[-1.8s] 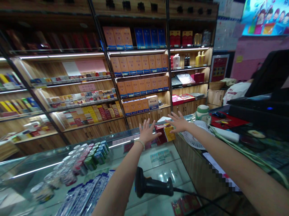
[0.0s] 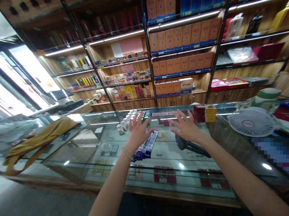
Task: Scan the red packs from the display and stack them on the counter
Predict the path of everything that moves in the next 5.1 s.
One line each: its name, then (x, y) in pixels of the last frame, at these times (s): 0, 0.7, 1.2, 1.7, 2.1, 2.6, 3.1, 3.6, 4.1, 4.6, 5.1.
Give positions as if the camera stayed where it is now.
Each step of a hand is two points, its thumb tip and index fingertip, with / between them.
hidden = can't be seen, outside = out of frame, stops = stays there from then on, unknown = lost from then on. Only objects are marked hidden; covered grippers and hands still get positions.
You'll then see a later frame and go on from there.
blue and white candy stick pack: hidden (145, 143) (145, 143) (146, 142) (149, 137) (165, 123) (176, 117) (176, 119) (176, 121) stops
left hand: (153, 129)/(150, 119) (139, 141)/(137, 135) (144, 150)/(140, 145) (144, 151)/(141, 149) (144, 143)/(142, 142) (158, 128)/(156, 126) (167, 120)/(167, 118) (167, 121)/(167, 119) (168, 121)/(167, 124) (170, 123)/(169, 126) (172, 123)/(169, 119)
right hand: (171, 129)/(168, 120) (151, 136)/(147, 130) (150, 136)/(145, 134) (153, 134)/(151, 133) (158, 131)/(158, 129) (175, 122)/(175, 119) (186, 118)/(186, 115) (185, 121)/(185, 118) (185, 120)/(186, 122) (181, 125)/(181, 120) (181, 124)/(181, 120)

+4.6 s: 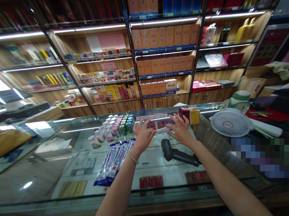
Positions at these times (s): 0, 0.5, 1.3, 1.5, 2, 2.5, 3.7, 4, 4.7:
blue and white candy stick pack: (162, 131) (161, 130) (162, 129) (162, 127) (161, 126) stops
left hand: (155, 131)/(155, 134) (157, 131)/(154, 126) (157, 132)/(155, 128) (154, 130)/(152, 126) (152, 129)/(151, 126) stops
right hand: (167, 132)/(167, 127) (167, 131)/(167, 126) (167, 131)/(168, 126) (169, 129)/(170, 125) (169, 128)/(169, 123) (170, 136)/(170, 122) (179, 156)/(176, 147) stops

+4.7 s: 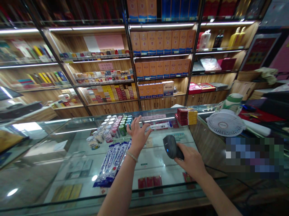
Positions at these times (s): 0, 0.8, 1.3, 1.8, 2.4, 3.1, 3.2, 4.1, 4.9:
blue and white candy stick pack: (159, 126) (159, 126) (159, 127) (161, 126) (166, 131) (166, 132) (165, 132) (170, 131) (198, 125)
left hand: (150, 130)/(150, 126) (150, 130)/(150, 126) (151, 130)/(150, 126) (152, 130)/(151, 127) (157, 133)/(155, 135) (159, 135)/(157, 135) (160, 138)/(157, 134) (157, 135)/(156, 131) (178, 129)/(178, 125)
right hand: (178, 155)/(175, 147) (172, 158)/(172, 150) (176, 144)/(174, 134) (173, 132)/(172, 125) (172, 133)/(172, 129) (174, 132)/(173, 129) (174, 132)/(173, 129) (175, 130)/(175, 128) (199, 125)/(197, 122)

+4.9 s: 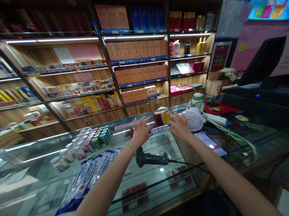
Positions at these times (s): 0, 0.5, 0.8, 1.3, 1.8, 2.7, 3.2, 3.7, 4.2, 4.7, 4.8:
blue and white candy stick pack: (160, 128) (169, 131) stops
left hand: (152, 134)/(151, 131) (161, 135)/(162, 131) (160, 136)/(160, 132) (163, 139)/(162, 132) (168, 142)/(164, 134) (166, 138)/(162, 129) (157, 134)/(154, 125) (140, 140)/(138, 130) (120, 156)/(117, 144) (106, 169)/(103, 157) (105, 171)/(101, 159)
right hand: (170, 127)/(168, 124) (178, 129)/(175, 127) (177, 130)/(174, 129) (176, 134)/(173, 129) (175, 137)/(174, 131) (172, 134)/(171, 126) (163, 135)/(162, 126) (149, 137)/(149, 128) (139, 145)/(138, 136) (126, 153)/(125, 143) (123, 154)/(122, 144)

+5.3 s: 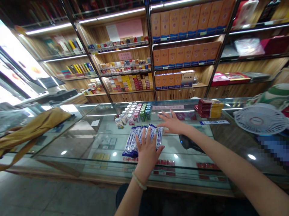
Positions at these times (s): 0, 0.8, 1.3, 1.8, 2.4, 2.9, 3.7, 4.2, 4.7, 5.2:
blue and white candy stick pack: (159, 138) (163, 136) (164, 131) (170, 118) (178, 114) (179, 116) stops
left hand: (163, 146)/(157, 135) (161, 144)/(158, 141) (160, 138)/(158, 137) (163, 124)/(162, 120) (169, 117)/(169, 113) (172, 120)/(171, 117) (173, 119)/(171, 116) (172, 118)/(171, 118) (176, 121)/(174, 114) (175, 121)/(174, 117)
right hand: (164, 132)/(157, 126) (167, 133)/(164, 129) (170, 126)/(169, 123) (179, 116)/(180, 114) (187, 113)/(187, 112) (185, 118)/(186, 114) (184, 119)/(185, 118) (183, 120)/(183, 114) stops

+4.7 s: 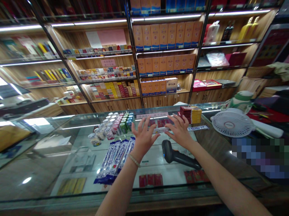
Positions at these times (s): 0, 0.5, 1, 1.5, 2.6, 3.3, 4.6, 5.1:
left hand: (159, 134)/(156, 126) (158, 134)/(157, 129) (152, 132)/(152, 127) stops
right hand: (165, 131)/(166, 127) (165, 132)/(166, 127) (169, 128)/(170, 124) (172, 136)/(169, 123) (174, 158)/(174, 151) (181, 159)/(176, 149) (172, 158)/(174, 152) (171, 162)/(172, 153)

